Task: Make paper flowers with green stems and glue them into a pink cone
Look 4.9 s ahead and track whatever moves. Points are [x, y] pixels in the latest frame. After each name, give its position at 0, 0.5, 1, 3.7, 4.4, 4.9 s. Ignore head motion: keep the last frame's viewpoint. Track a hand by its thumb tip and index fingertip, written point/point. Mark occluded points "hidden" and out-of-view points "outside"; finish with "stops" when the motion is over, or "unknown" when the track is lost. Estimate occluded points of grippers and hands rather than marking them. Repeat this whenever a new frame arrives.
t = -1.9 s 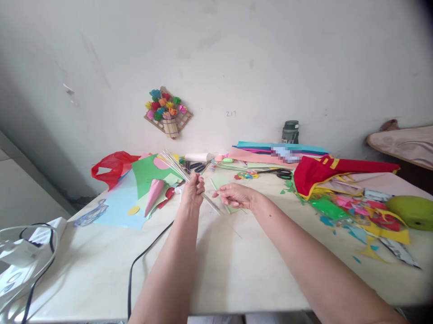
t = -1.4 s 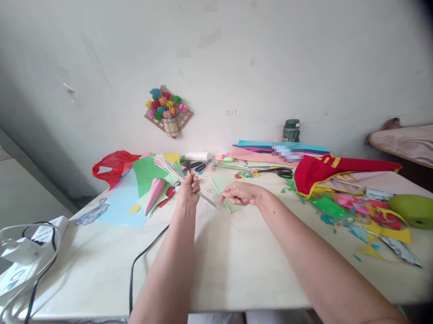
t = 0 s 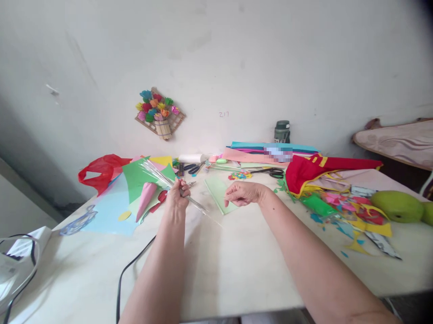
bundle of thin floral wires: [173, 184] [176, 184] [184, 179] [240, 159] [263, 164] [261, 168]
left hand: [178, 178]/[181, 181] [181, 176]/[184, 178] [190, 172]/[193, 174] [231, 167]/[228, 172] [252, 167]/[253, 167] [238, 155]/[239, 162]
right hand: [226, 199]/[227, 207] [245, 180]/[244, 185] [226, 190]/[228, 195] [253, 156]/[248, 163] [263, 156]/[255, 160] [241, 158]/[239, 166]

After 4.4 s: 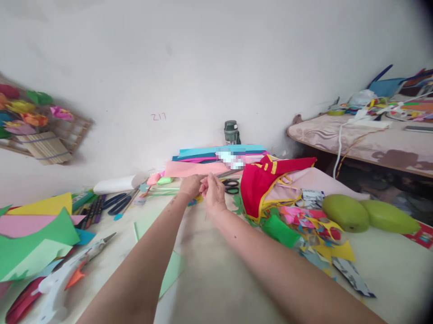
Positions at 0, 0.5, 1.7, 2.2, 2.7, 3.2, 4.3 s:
single thin floral wire: hidden hidden [126, 279] [120, 273] [134, 272] [134, 278] [126, 277]
left hand: [203, 186]/[204, 185] [172, 185]/[178, 192] [87, 260]/[88, 264] [43, 268]/[49, 266] [62, 259]/[79, 257] [95, 254]/[108, 253] [77, 257]/[89, 256]
right hand: [210, 174]/[202, 182] [176, 189]/[175, 203] [143, 278]/[144, 286] [157, 275]/[160, 278] [153, 269]/[158, 269] [149, 286]/[152, 287] [144, 286]/[148, 292]

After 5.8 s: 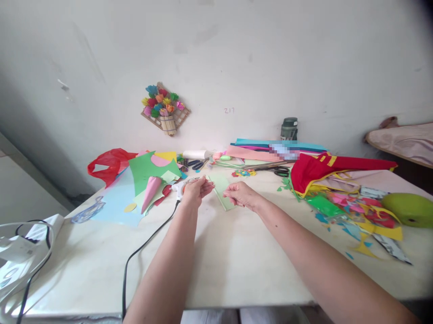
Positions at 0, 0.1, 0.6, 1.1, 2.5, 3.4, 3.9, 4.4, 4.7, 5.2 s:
left hand: [206, 177]/[207, 181] [204, 177]/[205, 181] [193, 178]/[195, 179] [212, 176]/[213, 181] [188, 171]/[189, 177] [202, 175]/[205, 181] [214, 187]/[208, 185] [212, 187]/[211, 185] [213, 185]/[211, 184] [213, 183]/[207, 182]
right hand: [225, 194]/[225, 197] [224, 194]/[224, 198] [224, 196]/[225, 199] [226, 191]/[227, 194] [240, 196]/[241, 201] [229, 199]/[231, 199] [231, 200]/[234, 200] [231, 202]/[233, 202] [230, 205]/[232, 204] [229, 209]/[231, 208]

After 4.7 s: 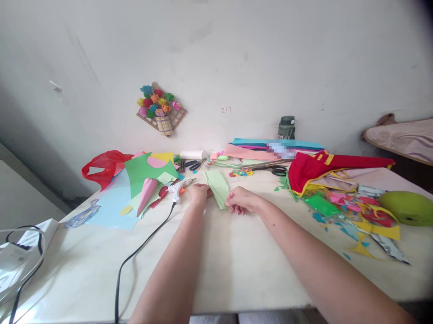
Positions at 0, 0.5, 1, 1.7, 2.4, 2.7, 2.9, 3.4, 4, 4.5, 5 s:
light green paper sheet: [217, 188] [216, 188] [216, 185] [215, 181] [214, 181] [221, 187] [221, 188] [225, 204] [225, 199] [230, 198] [230, 198]
left hand: [209, 186]/[208, 185] [209, 184]/[204, 183] [209, 183]/[205, 181] [208, 180]/[204, 179] [209, 180]/[205, 180] [214, 181]/[211, 180] [215, 184]/[212, 182] [224, 196]/[225, 192] [223, 190]/[223, 188] stops
right hand: [226, 206]/[228, 205] [226, 210]/[227, 210] [225, 210]/[228, 209] [223, 211]/[227, 209] [223, 197]/[228, 202] [220, 177]/[221, 177] [217, 171]/[219, 162] [238, 180]/[233, 175] [238, 184]/[236, 181] [242, 185]/[240, 181] [243, 184]/[241, 180]

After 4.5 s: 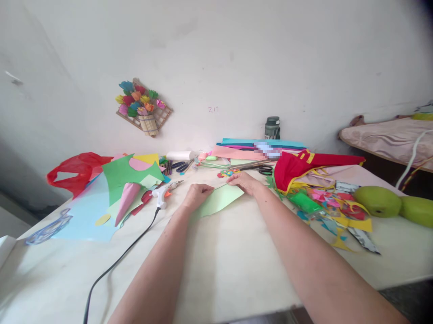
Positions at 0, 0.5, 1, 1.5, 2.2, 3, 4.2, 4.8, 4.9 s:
left hand: [212, 191]/[214, 190] [210, 192]/[214, 190] [210, 192]/[215, 189] [210, 193]/[217, 190] [214, 190]/[211, 196] [214, 190]/[210, 195] [197, 197]/[203, 193] [190, 201]/[204, 195] [190, 201]/[204, 195]

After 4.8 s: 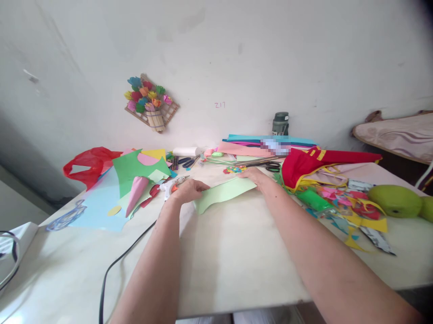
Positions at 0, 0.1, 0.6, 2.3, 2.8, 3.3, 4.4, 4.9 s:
light green paper sheet: [223, 192] [223, 192] [224, 193] [151, 170] [149, 176] [192, 193] [204, 195] [205, 197]
white hot glue gun: [170, 186] [170, 186] [170, 186] [165, 187] [180, 176] [226, 155] [224, 176] [224, 176]
left hand: [196, 195]/[210, 190] [196, 195]/[210, 190] [207, 192]/[212, 188] [145, 159]/[147, 161] [143, 168]/[145, 170] [186, 185]/[188, 187] [196, 190]/[196, 189] [198, 191]/[198, 191]
right hand: [238, 178]/[236, 175] [237, 178]/[236, 175] [235, 177]/[235, 175] [163, 193]/[173, 182] [183, 189]/[186, 181] [224, 167]/[225, 164] [220, 185]/[226, 185] [221, 183]/[228, 187]

